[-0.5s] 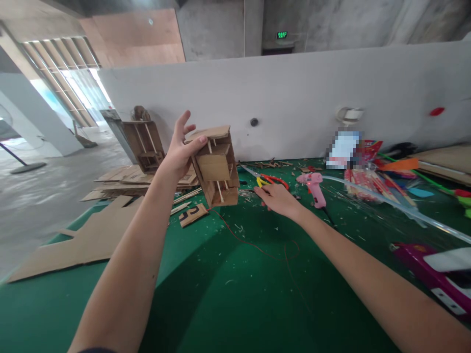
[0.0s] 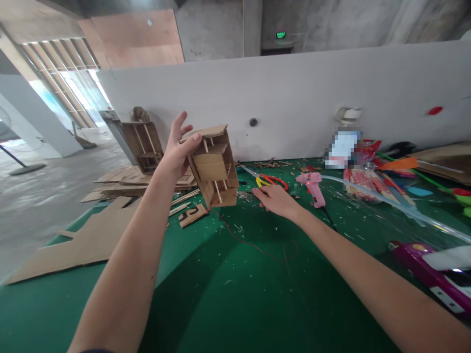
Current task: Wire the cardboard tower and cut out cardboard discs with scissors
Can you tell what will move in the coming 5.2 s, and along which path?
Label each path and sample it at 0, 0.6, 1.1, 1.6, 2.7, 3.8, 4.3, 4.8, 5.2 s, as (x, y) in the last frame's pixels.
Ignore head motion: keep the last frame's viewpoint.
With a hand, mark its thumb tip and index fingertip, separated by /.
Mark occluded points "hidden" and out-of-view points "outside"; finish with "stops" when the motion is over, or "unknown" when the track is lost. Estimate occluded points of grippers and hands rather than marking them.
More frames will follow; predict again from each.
cardboard tower with wooden rods: (213, 167) (211, 170) (214, 177) (214, 180) (210, 177) (212, 177) stops
small metal pliers: (261, 199) (248, 200) (248, 204) (246, 209) stops
left hand: (198, 135)/(187, 113) (190, 133)/(183, 119) (191, 143)/(192, 135) (193, 171)/(212, 172) (188, 172)/(211, 173) (190, 174)/(213, 173) stops
right hand: (253, 190)/(263, 203) (246, 200)/(255, 210) (249, 206)/(257, 212) (246, 210)/(254, 215) stops

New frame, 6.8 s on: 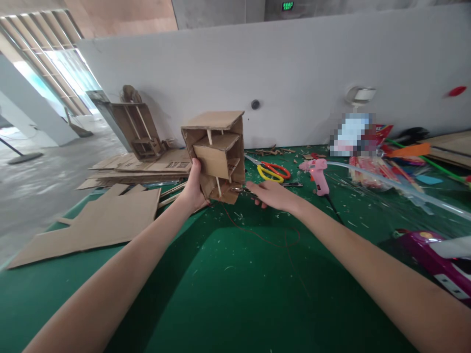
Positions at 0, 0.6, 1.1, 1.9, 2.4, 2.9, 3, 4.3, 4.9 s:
cardboard tower with wooden rods: (216, 157) (223, 146) (220, 146) (227, 142) (239, 140) (255, 138) (260, 137) (248, 133) (238, 130)
small metal pliers: (245, 191) (248, 190) (250, 189) (252, 190) (255, 193) (254, 190) (254, 190) (251, 188) (248, 189)

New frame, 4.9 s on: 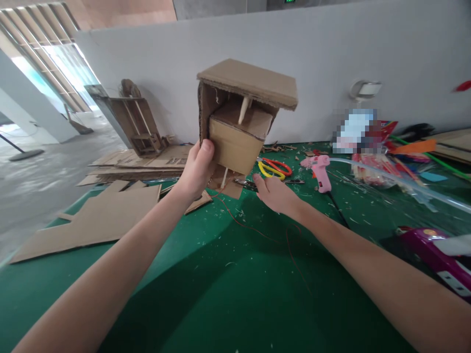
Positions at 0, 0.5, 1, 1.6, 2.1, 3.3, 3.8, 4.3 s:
cardboard tower with wooden rods: (239, 124) (259, 129) (262, 130) (259, 130) (264, 128) (230, 125) (220, 130) (199, 131)
left hand: (204, 138)/(229, 132) (223, 158)/(229, 130) (223, 161)/(231, 130) (220, 159)/(231, 131) (231, 159)/(232, 128) (191, 136)/(223, 133) (191, 138)/(214, 129) (174, 129)/(197, 123)
right hand: (252, 176)/(261, 200) (253, 180)/(254, 193) (251, 182)/(254, 194) (252, 182)/(254, 197) (252, 182)/(253, 196) (247, 177)/(254, 204) (241, 191)/(262, 203) (244, 188)/(258, 203)

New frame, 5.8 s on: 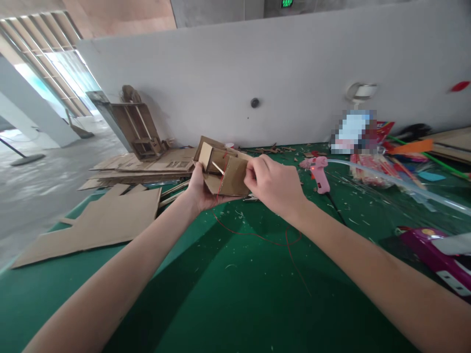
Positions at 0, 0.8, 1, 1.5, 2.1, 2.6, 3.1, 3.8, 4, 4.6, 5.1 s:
cardboard tower with wooden rods: (223, 169) (222, 168) (220, 166) (217, 161) (211, 148) (204, 132) (198, 128) (208, 134) (204, 134) (200, 139) (197, 143)
left hand: (205, 159)/(230, 167) (207, 161)/(230, 166) (203, 157)/(228, 162) (195, 154)/(225, 160) unknown
right hand: (254, 167)/(252, 171) (256, 166)/(254, 169) (257, 168)/(255, 170) (260, 169)/(258, 169) (261, 197)/(258, 198) (231, 189)/(230, 193) (222, 193)/(225, 193) (259, 182)/(263, 187) (252, 202)/(254, 208) (269, 174)/(275, 178) (272, 176)/(276, 176)

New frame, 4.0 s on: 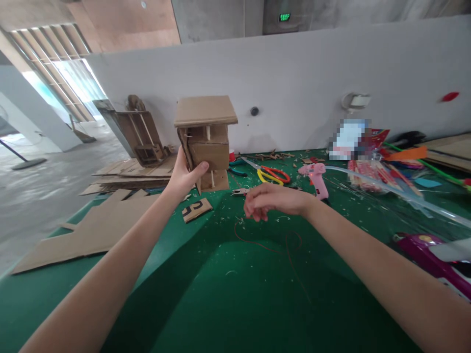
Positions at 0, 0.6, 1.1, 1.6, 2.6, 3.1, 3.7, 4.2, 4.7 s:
cardboard tower with wooden rods: (206, 142) (202, 147) (199, 150) (203, 157) (188, 153) (189, 156) stops
red and yellow scissors: (268, 174) (268, 174) (265, 172) (272, 164) (266, 182) (265, 185) stops
right hand: (252, 208)/(254, 215) (268, 181)/(274, 184) (271, 182)/(276, 182) (271, 180)/(274, 185) (257, 191)/(264, 194) (255, 188)/(267, 197) stops

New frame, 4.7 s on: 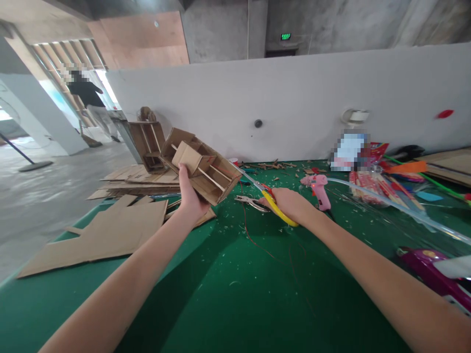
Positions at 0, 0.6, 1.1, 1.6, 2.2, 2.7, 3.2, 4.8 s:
cardboard tower with wooden rods: (200, 166) (203, 166) (209, 168) (216, 172) (205, 165) (205, 162) (224, 167) (191, 151)
red and yellow scissors: (269, 197) (267, 197) (268, 197) (268, 192) (274, 182) (265, 184) (285, 180) (270, 206)
left hand: (181, 164)/(209, 163) (186, 163)/(212, 165) (192, 165)/(217, 167) (196, 167)/(225, 170) (184, 160)/(214, 162) (191, 160)/(212, 160) (190, 158)/(214, 158) (158, 136)/(154, 123)
right hand: (258, 199)/(271, 203) (257, 199)/(271, 203) (256, 201)/(270, 201) (257, 194)/(270, 202) (267, 180)/(266, 193) (261, 175)/(251, 194) (263, 181)/(266, 186) (265, 221)/(274, 221)

